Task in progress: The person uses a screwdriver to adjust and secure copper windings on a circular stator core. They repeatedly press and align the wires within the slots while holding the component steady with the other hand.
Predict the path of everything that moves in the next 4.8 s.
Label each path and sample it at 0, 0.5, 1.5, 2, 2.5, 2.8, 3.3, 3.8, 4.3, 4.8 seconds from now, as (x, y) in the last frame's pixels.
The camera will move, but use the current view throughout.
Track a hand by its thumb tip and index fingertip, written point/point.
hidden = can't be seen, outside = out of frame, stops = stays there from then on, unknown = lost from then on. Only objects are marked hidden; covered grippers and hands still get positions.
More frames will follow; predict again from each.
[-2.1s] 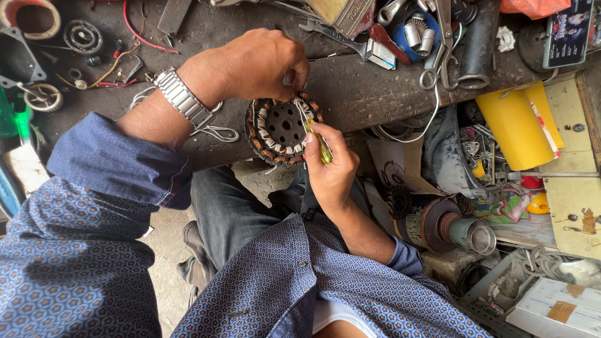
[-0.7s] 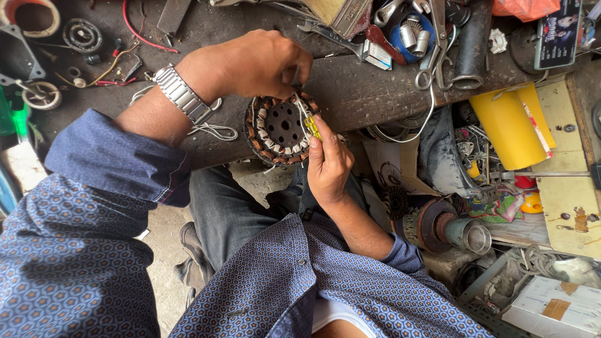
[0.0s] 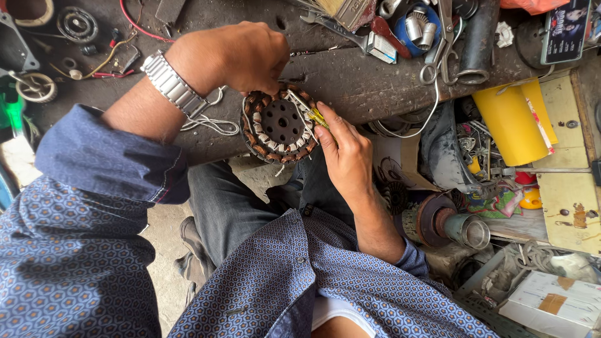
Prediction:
yellow-handled screwdriver: (316, 115) (304, 121) (313, 123) (369, 73) (357, 71) (336, 96) (327, 109) (324, 108) (324, 115) (314, 125)
left hand: (272, 93)/(267, 79) (267, 89)/(265, 81) (280, 89)/(273, 66) (278, 86)/(285, 81) (281, 97)/(283, 87) (275, 98)/(275, 81) (279, 100)/(273, 78) (277, 102)/(275, 75) (278, 101)/(279, 74) (280, 96)/(271, 83)
right hand: (318, 126)/(321, 104) (304, 128)/(310, 116) (299, 123)/(296, 106) (365, 74)/(362, 61) (357, 64)/(355, 57) (327, 101)/(330, 83) (317, 110)/(319, 93) (316, 111)/(318, 96) (312, 113)/(315, 104) (305, 123)/(311, 113)

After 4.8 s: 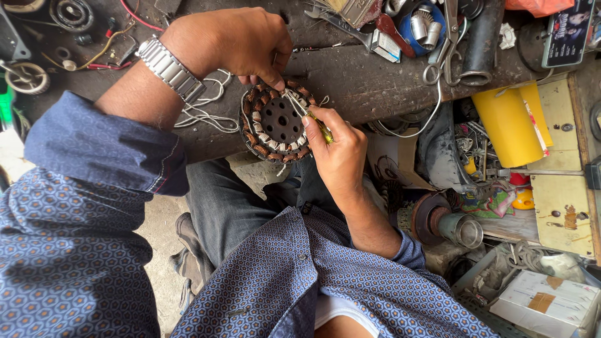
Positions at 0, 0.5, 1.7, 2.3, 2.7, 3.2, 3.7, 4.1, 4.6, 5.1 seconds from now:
yellow-handled screwdriver: (315, 121) (315, 122) (374, 76) (359, 68) (358, 68) (358, 68) (355, 74) (322, 117) stops
left hand: (280, 90)/(271, 78) (288, 89)/(272, 78) (288, 74)/(288, 61) (276, 91)/(282, 84) (281, 94)/(283, 82) (277, 86)/(279, 76) (276, 94)/(277, 73) (277, 96)/(268, 66) (277, 97)/(268, 61) (278, 97)/(270, 59)
right hand: (306, 119)/(312, 108) (308, 118)/(313, 106) (387, 77)/(381, 70) (368, 64)/(365, 60) (368, 63)/(364, 63) (364, 65)/(362, 65) (352, 76)/(361, 61) (317, 116)/(322, 103) (313, 119)/(319, 107) (313, 118)/(318, 108)

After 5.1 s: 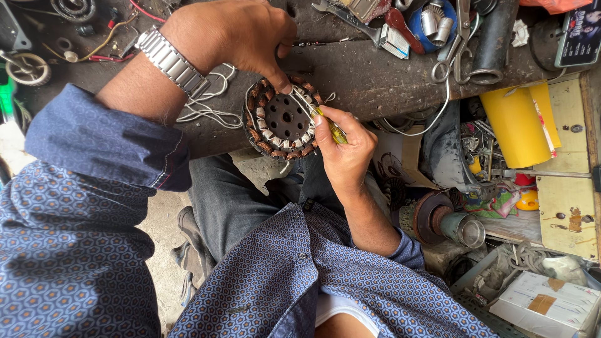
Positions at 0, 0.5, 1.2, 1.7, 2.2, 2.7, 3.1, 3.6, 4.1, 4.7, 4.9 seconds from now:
yellow-handled screwdriver: (324, 120) (318, 117) (316, 115) (334, 104) (367, 59) (366, 58) (365, 59) (359, 80) (312, 13) (300, 23) (297, 29)
left hand: (282, 94)/(275, 55) (281, 94)/(280, 57) (279, 93)/(277, 62) (280, 73)/(280, 65) (281, 83)/(285, 75) (287, 87)/(284, 74) (280, 77)/(279, 67) (276, 59)/(279, 49) (273, 7)/outside (257, 30)/(244, 12) (257, 31)/(239, 10)
right hand: (317, 117)/(322, 107) (315, 116)/(319, 106) (318, 124)/(331, 101) (332, 112)/(336, 107) (365, 66)/(368, 64) (364, 66)/(367, 65) (364, 67)/(366, 65) (362, 89)/(374, 75) outside outside/(295, 1) outside/(297, 7)

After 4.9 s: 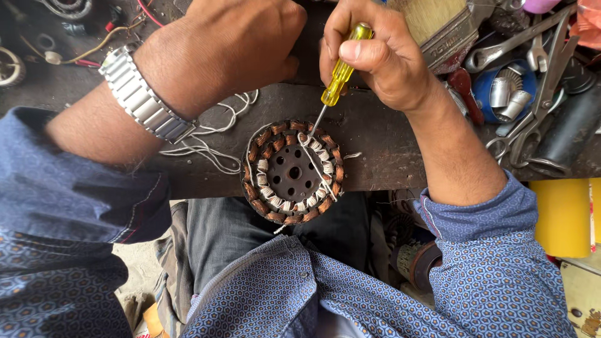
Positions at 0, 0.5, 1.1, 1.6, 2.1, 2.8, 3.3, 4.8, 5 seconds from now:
yellow-handled screwdriver: (336, 84) (338, 82) (335, 87) (337, 87) (340, 88) (330, 85) (347, 56) (331, 91) (331, 90)
left hand: (289, 65)/(273, 40) (298, 44)/(270, 12) (292, 52)/(266, 30) (296, 59)/(277, 24) (299, 55)/(275, 28) (296, 63)/(285, 45) (304, 132)/(295, 110) (298, 137)/(287, 100) (297, 137)/(287, 100)
right hand: (349, 50)/(341, 57) (348, 47)/(342, 56) (337, 59)/(335, 65) (342, 56)/(337, 66) (340, 63)/(337, 65) (326, 76)/(321, 60) (364, 21)/(357, 44) (322, 92)/(328, 70) (323, 91)/(331, 70)

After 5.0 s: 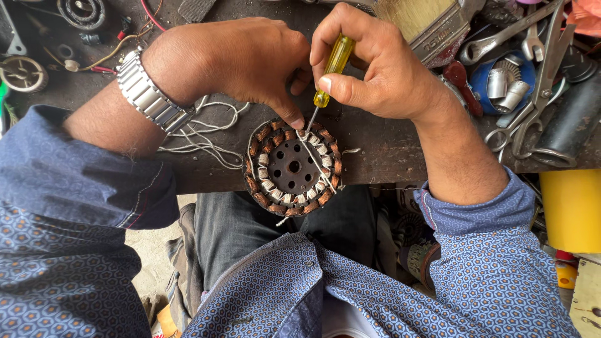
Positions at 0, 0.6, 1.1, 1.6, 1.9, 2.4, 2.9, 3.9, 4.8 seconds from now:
yellow-handled screwdriver: (328, 84) (336, 92) (378, 21) (378, 23) (378, 19) (377, 21) (379, 18) (375, 22) (346, 46)
left hand: (297, 132)/(287, 97) (293, 128)/(279, 92) (298, 140)/(303, 126) (309, 136)/(303, 126) (295, 139)/(288, 117) (305, 144)/(300, 125) (292, 131)/(294, 116) (310, 129)/(313, 121) (291, 122)/(279, 85)
right hand: (319, 85)/(327, 64) (312, 70)/(333, 70) outside/(394, 5) outside/(387, 0) outside/(394, 2) outside outside outside (338, 8)/(343, 23)

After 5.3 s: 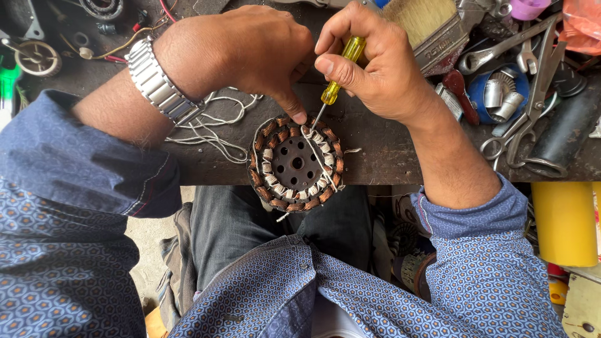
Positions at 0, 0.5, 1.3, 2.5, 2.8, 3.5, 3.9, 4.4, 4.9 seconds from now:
yellow-handled screwdriver: (337, 83) (326, 80) (335, 79) (354, 113) (350, 117) (326, 126) (330, 120) (359, 118) (349, 114)
left hand: (297, 123)/(276, 85) (296, 124)/(277, 82) (298, 123)/(274, 82) (296, 125)/(283, 79) (296, 124)/(282, 79) (287, 109)/(283, 75) (283, 103)/(281, 80) (287, 100)/(282, 81) (293, 98)/(285, 75)
right hand: (317, 63)/(328, 51) (306, 52)/(318, 47) (317, 49)/(334, 47) (353, 126)/(341, 107) (354, 132)/(339, 115) (321, 144)/(327, 128) (326, 135)/(337, 122) (362, 137)/(360, 120) (352, 126)/(338, 113)

